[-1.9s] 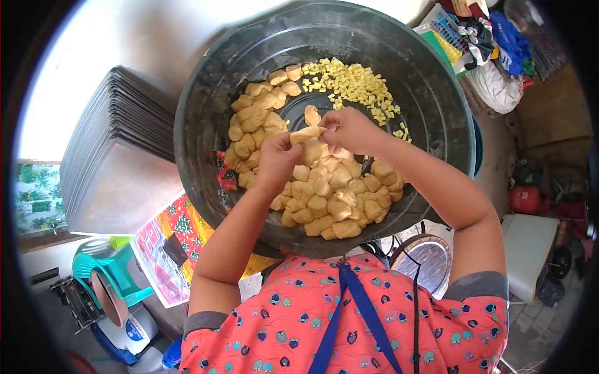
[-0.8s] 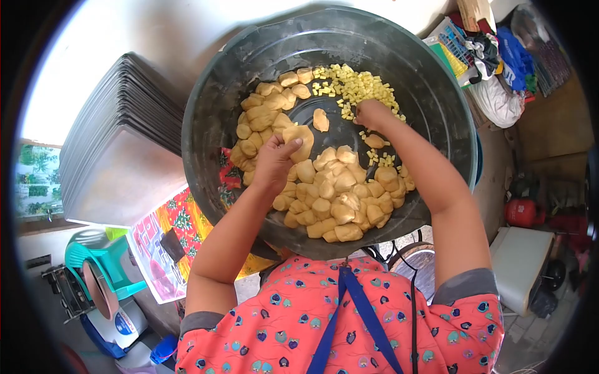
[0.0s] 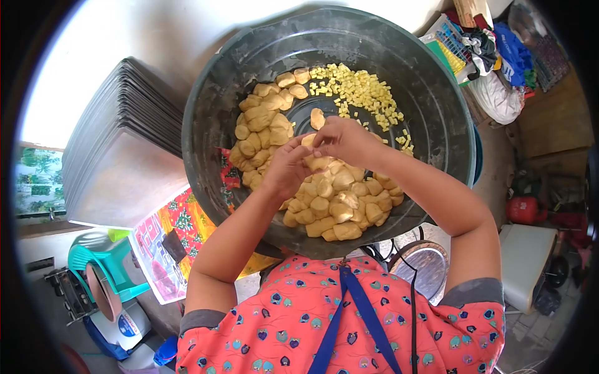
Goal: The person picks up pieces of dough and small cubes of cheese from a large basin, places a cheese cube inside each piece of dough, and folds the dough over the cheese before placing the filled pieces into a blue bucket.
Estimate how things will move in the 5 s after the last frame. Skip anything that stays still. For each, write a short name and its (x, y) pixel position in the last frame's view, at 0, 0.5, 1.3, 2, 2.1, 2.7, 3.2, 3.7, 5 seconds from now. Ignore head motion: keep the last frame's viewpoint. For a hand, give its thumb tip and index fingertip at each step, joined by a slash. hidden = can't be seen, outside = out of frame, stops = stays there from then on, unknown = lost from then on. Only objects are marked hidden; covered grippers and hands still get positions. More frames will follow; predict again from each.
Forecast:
tan dough piece: (309, 141) (309, 142) (326, 134) (324, 140) (322, 140) (481, 83) hidden hidden hidden
left hand: (311, 148)/(314, 135) (310, 145)/(306, 128) (319, 140)/(320, 123) (314, 134)/(322, 128) (312, 133)/(321, 126) (329, 186)/(330, 162) (328, 200)/(325, 188) (329, 195)/(324, 182) (327, 152)/(317, 134)
right hand: (319, 155)/(318, 145) (317, 166)/(313, 138) (325, 143)/(327, 131) (324, 145)/(321, 135) (323, 147)/(319, 136) (484, 81)/(485, 73) (437, 78)/(437, 70) (387, 117)/(388, 113) (330, 152)/(338, 146)

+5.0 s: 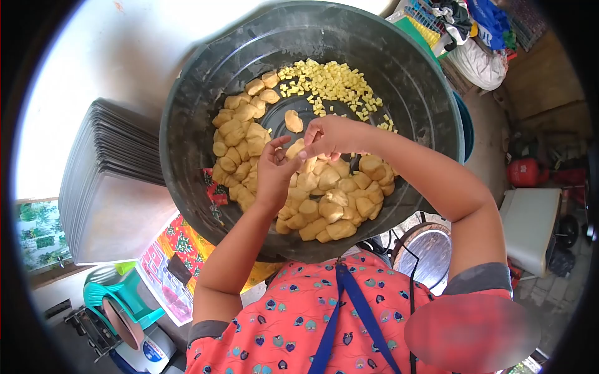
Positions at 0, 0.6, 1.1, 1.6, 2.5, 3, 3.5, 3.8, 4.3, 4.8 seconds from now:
tan dough piece: (296, 149) (297, 148) (300, 141) (301, 145) (306, 158) (300, 151) (298, 148) (301, 151) (299, 145) (294, 146)
left hand: (302, 156)/(290, 139) (296, 158)/(290, 142) (295, 150)/(297, 137) (300, 158)/(303, 148) (298, 154)/(302, 147) (298, 155)/(304, 148) (298, 156)/(305, 146) (297, 160)/(302, 146) (299, 161)/(293, 135) (286, 148)/(291, 139)
right hand: (303, 157)/(313, 148) (310, 154)/(318, 143) (309, 149)/(317, 146) (320, 147)/(325, 144) (313, 143)/(308, 131) (308, 156)/(302, 145) (307, 145)/(305, 140) (335, 105)/(333, 81) (305, 148)/(307, 140) (297, 149)/(297, 141)

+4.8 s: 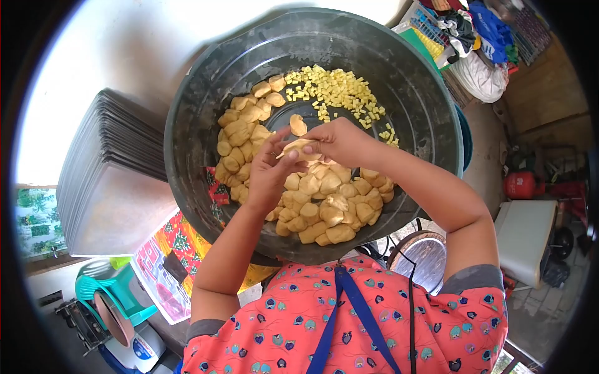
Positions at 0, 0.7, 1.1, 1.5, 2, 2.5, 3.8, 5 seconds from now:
tan dough piece: (300, 149) (331, 95) (457, 96) hidden hidden hidden hidden hidden
tan dough piece: (355, 138) (355, 138) (355, 138) (355, 138) (349, 128) (300, 155) (292, 155) (298, 149)
left hand: (293, 150)/(298, 141) (281, 141)/(288, 129) (314, 174)/(311, 161) (320, 204)/(313, 182) (320, 194)/(307, 177) (307, 157)/(306, 151) (291, 158)/(292, 155) (297, 158)/(299, 139)
right hand: (304, 152)/(304, 144) (338, 89)/(332, 84) (464, 74)/(465, 72) (377, 80)/(372, 70) (353, 132)/(355, 125) (309, 161)/(309, 153) (335, 130)/(334, 125) (308, 149)/(305, 143)

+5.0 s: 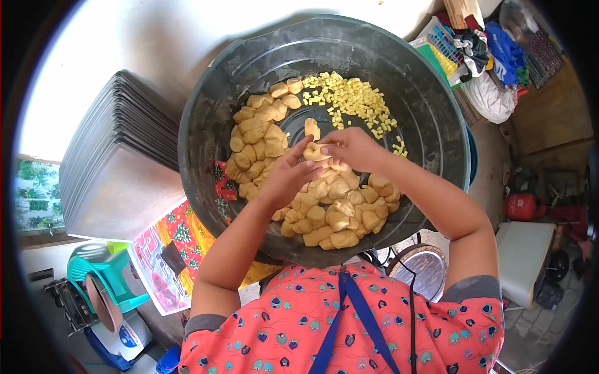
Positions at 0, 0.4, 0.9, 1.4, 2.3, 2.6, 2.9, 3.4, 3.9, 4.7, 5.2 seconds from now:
tan dough piece: (316, 151) (317, 153) (318, 151) (315, 156) (337, 132) (470, 78) hidden hidden hidden hidden hidden
tan dough piece: hidden hidden hidden hidden hidden hidden hidden hidden (320, 172) (302, 155) (293, 156)
small yellow cheese cube: hidden hidden hidden hidden hidden hidden hidden hidden hidden (325, 129) (304, 162)
left hand: (313, 161)/(316, 142) (308, 148)/(318, 144) (298, 144)/(316, 138) (297, 145)/(307, 135) (309, 150)/(311, 138) (315, 205)/(318, 177) (310, 215)/(312, 193) (326, 195)/(327, 168) (324, 183)/(314, 164) (299, 155)/(296, 142) (300, 156)/(298, 149)
right hand: (323, 153)/(320, 147) (322, 154)/(319, 149) (323, 153)/(316, 141) (313, 168)/(307, 142) (337, 119)/(327, 121) (464, 77)/(465, 62) (474, 123)/(478, 113) (359, 119)/(353, 117) (350, 133)/(354, 128) (330, 128)/(324, 121) (309, 166)/(306, 154)

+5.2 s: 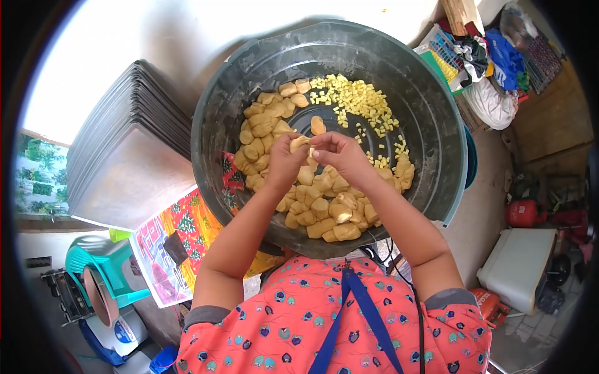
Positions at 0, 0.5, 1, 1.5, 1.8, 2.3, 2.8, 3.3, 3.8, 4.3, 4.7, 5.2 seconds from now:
tan dough piece: (300, 145) (310, 153) (319, 153) (327, 144) (320, 150) (318, 155) (380, 131) hidden hidden hidden hidden hidden
tan dough piece: hidden hidden hidden hidden hidden hidden hidden hidden hidden (310, 158) (303, 150) (294, 148)
left hand: (307, 146)/(305, 139) (308, 147)/(317, 150) (315, 156)/(319, 156) (304, 145)/(319, 152) (319, 155)/(321, 150) (313, 150)/(316, 150) (320, 163)/(320, 152) (317, 189)/(313, 165) (311, 189)/(303, 174) (308, 160)/(310, 149) (304, 148)/(307, 140) (295, 146)/(296, 144)
right hand: (315, 153)/(313, 143) (315, 158)/(321, 147) (321, 161)/(325, 146) (326, 153)/(329, 135) (324, 156)/(321, 144) (321, 160)/(319, 146) (394, 132)/(391, 117) (487, 111)/(486, 101) (347, 122)/(343, 117) (345, 124)/(347, 118) stops

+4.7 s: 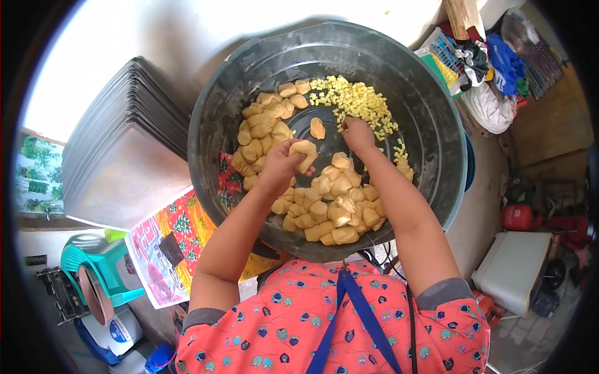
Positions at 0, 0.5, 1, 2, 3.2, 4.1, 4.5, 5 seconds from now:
tan dough piece: (303, 153) (294, 151) (297, 159) (311, 158) (316, 161) hidden hidden hidden
left hand: (305, 151)/(308, 143) (295, 149)/(296, 146) (296, 155)/(296, 154) (307, 157)/(313, 155) (306, 151)/(313, 150) (311, 211)/(308, 191) (298, 202)/(300, 189) (310, 157)/(312, 150)
right hand: (345, 129)/(345, 125) (346, 128)/(348, 124) (320, 139)/(324, 139) (312, 160)/(317, 146) (317, 159)/(318, 153) (442, 103)/(441, 91) (357, 127)/(358, 118) (337, 120)/(340, 121)

